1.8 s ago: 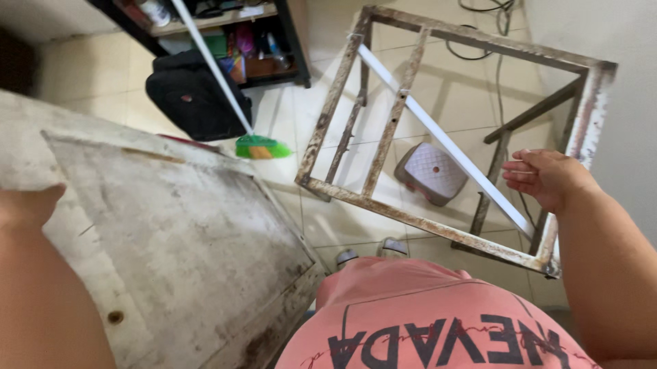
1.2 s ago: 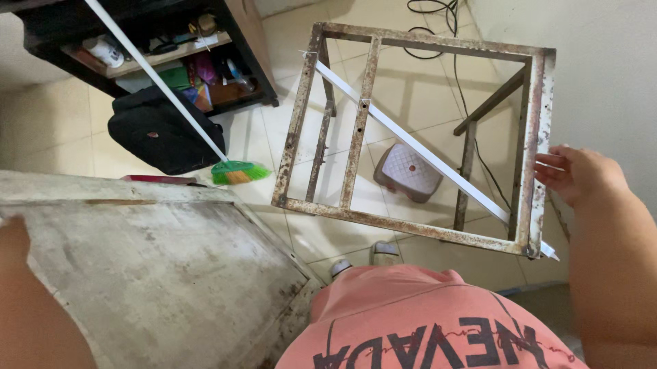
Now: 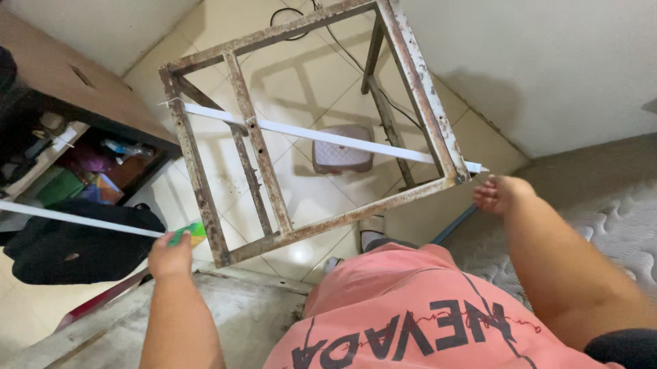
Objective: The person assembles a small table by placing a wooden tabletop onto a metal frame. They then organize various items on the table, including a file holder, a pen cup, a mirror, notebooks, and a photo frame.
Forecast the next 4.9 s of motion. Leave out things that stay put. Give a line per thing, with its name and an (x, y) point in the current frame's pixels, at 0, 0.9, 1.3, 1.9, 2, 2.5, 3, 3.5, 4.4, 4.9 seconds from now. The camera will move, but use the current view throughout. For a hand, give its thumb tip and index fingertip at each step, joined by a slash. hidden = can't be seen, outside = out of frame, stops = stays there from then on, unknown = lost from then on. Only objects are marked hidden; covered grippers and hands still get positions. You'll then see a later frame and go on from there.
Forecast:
rusty metal table frame: (313, 133) (347, 142) (345, 108) (329, 51) (325, 44) (312, 24) (296, 4) (286, 0) outside (312, 1)
left hand: (187, 233)/(173, 235) (216, 177)/(216, 195) (217, 130)/(221, 156) (219, 112)/(231, 133) (219, 106)/(232, 128) (227, 106)/(246, 123) (235, 95)/(253, 106) (245, 86)/(259, 92) (333, 60)/(353, 76) (285, 41)/(293, 54)
right hand: (487, 170)/(483, 180) (501, 187)/(476, 189) (496, 144)/(478, 152) outside/(457, 20) outside/(451, 15) outside outside (396, 17)/(398, 27) (401, 58)/(390, 63) (400, 58)/(395, 60)

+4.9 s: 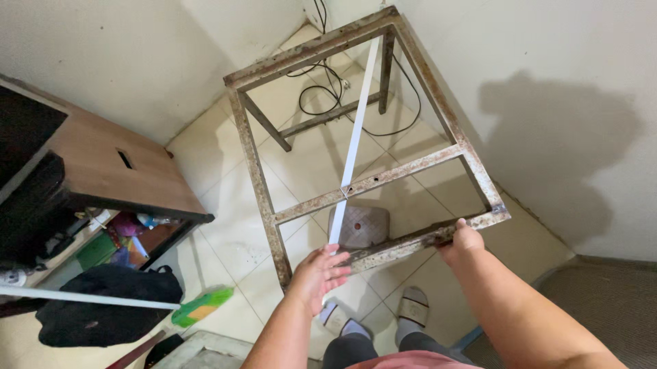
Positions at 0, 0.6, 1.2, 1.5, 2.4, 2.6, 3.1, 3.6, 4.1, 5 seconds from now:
rusty metal table frame: (354, 149) (386, 155) (401, 178) (419, 188) (423, 208) (425, 201) (425, 177) (430, 174) (435, 183) (436, 180)
left hand: (329, 248)/(337, 248) (268, 197)/(274, 201) (293, 124)/(290, 128) (313, 121)/(299, 114) (329, 133)/(321, 123) (327, 135)/(319, 126) (329, 126)/(322, 123) (334, 123)/(326, 118) (337, 128)/(326, 123) (342, 125)/(331, 120)
right hand: (461, 221)/(453, 219) (469, 240)/(465, 248) (419, 271)/(428, 274) (464, 280)/(475, 284) (464, 313)/(466, 318) (473, 300)/(478, 305) (493, 261)/(501, 267) (499, 256)/(506, 260) (494, 271)/(498, 277) (492, 270)/(494, 275)

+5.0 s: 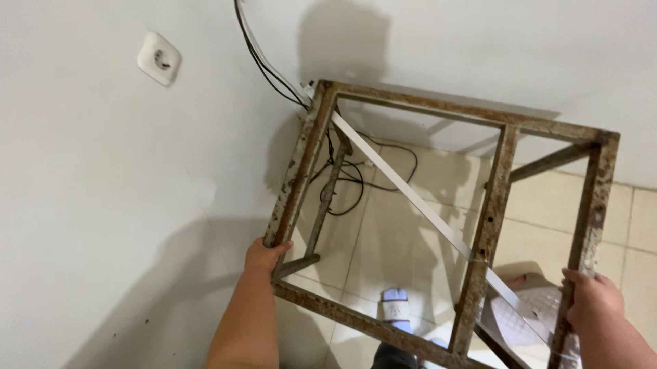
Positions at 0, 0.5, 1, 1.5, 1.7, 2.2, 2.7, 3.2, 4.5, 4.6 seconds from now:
rusty metal table frame: (436, 225) (407, 204) (414, 199) (402, 197) (403, 208) (427, 218) (424, 210) (419, 197) (352, 187) (352, 187)
left hand: (292, 242)/(273, 243) (282, 248)/(242, 234) (282, 261)/(257, 246) (274, 263)/(252, 249) (277, 267)/(253, 252) (286, 263)/(252, 252) (274, 261)/(250, 249) (276, 259)/(252, 245) (436, 273)/(422, 236) (461, 298)/(450, 259)
right hand: (566, 273)/(570, 275) (539, 264)/(570, 260) (541, 264)/(557, 256) (537, 265)/(551, 257) (544, 275)/(560, 268) (546, 285)/(560, 283) (544, 287)/(555, 282) (551, 276)/(562, 269) outside outside

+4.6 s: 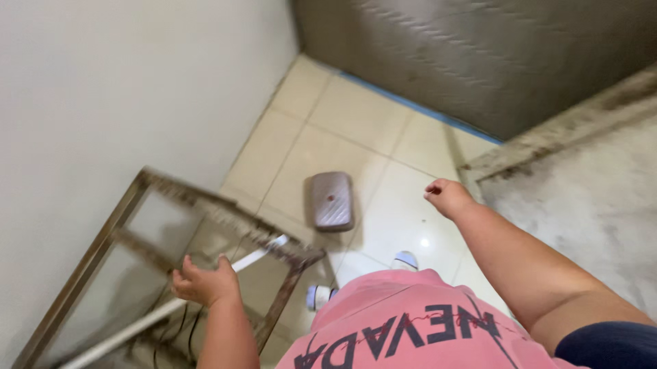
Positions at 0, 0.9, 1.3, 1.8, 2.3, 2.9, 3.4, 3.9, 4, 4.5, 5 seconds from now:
wooden tabletop with brown top and worn white underside: (590, 210) (590, 210) (590, 210) outside outside outside outside (558, 130) (535, 137) (455, 124) (373, 135)
left hand: (222, 257)/(186, 260) (454, 224)/(444, 204) (588, 236)/(576, 230) outside outside outside outside outside outside (577, 1)/(540, 15) (470, 64)/(424, 56)
right hand: (425, 195)/(428, 191) outside outside outside outside outside outside outside outside (621, 152)/(609, 156) (450, 176)/(440, 189)

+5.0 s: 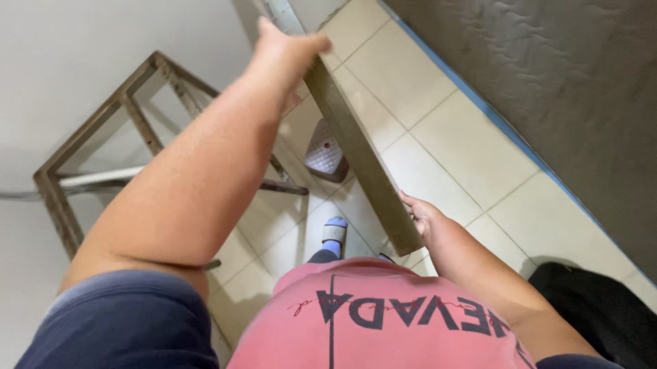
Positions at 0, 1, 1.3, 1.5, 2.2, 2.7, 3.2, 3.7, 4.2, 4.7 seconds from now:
wooden tabletop with brown top and worn white underside: (334, 118) (306, 175) (284, 199) (268, 202) (244, 196) (223, 145) (215, 124) (219, 110) (227, 121) (202, 139)
left hand: (325, 43)/(272, 24) (202, 164)/(188, 169) (147, 226)/(145, 230) (120, 246)/(119, 250) (121, 285)/(122, 277) (147, 282)/(152, 280) (147, 278)/(150, 280) (162, 271)/(162, 275) (171, 268)/(161, 280) (190, 279)/(184, 309)
right hand: (398, 191)/(387, 202) (389, 199)/(386, 210) (372, 184)/(374, 188) (351, 172)/(353, 174) (316, 190)/(327, 197) (274, 205)/(290, 215) (288, 209)/(298, 212) (283, 209)/(301, 210) (284, 226)/(295, 229) (209, 111)/(211, 109)

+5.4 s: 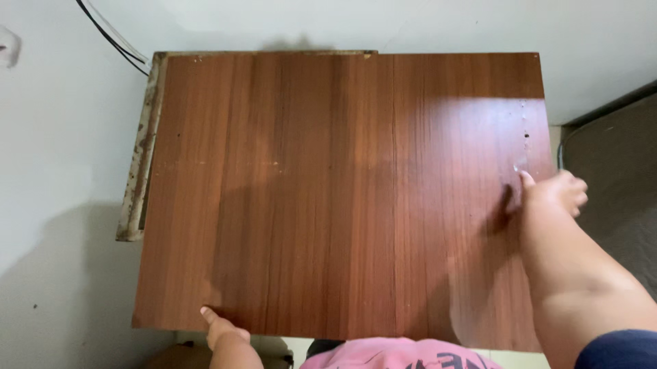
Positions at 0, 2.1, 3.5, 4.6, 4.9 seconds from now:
wooden tabletop with brown top and worn white underside: (349, 179) (295, 178) (291, 205) (278, 181) (251, 168)
left hand: (198, 308)/(221, 332) (114, 317)/(103, 329) (139, 316)/(163, 315) (122, 333)/(140, 333) (131, 324)/(152, 327)
right hand: (518, 177)/(558, 178) (515, 173)/(507, 196) (506, 212)/(502, 228) (486, 215)/(485, 232) (463, 200)/(463, 225)

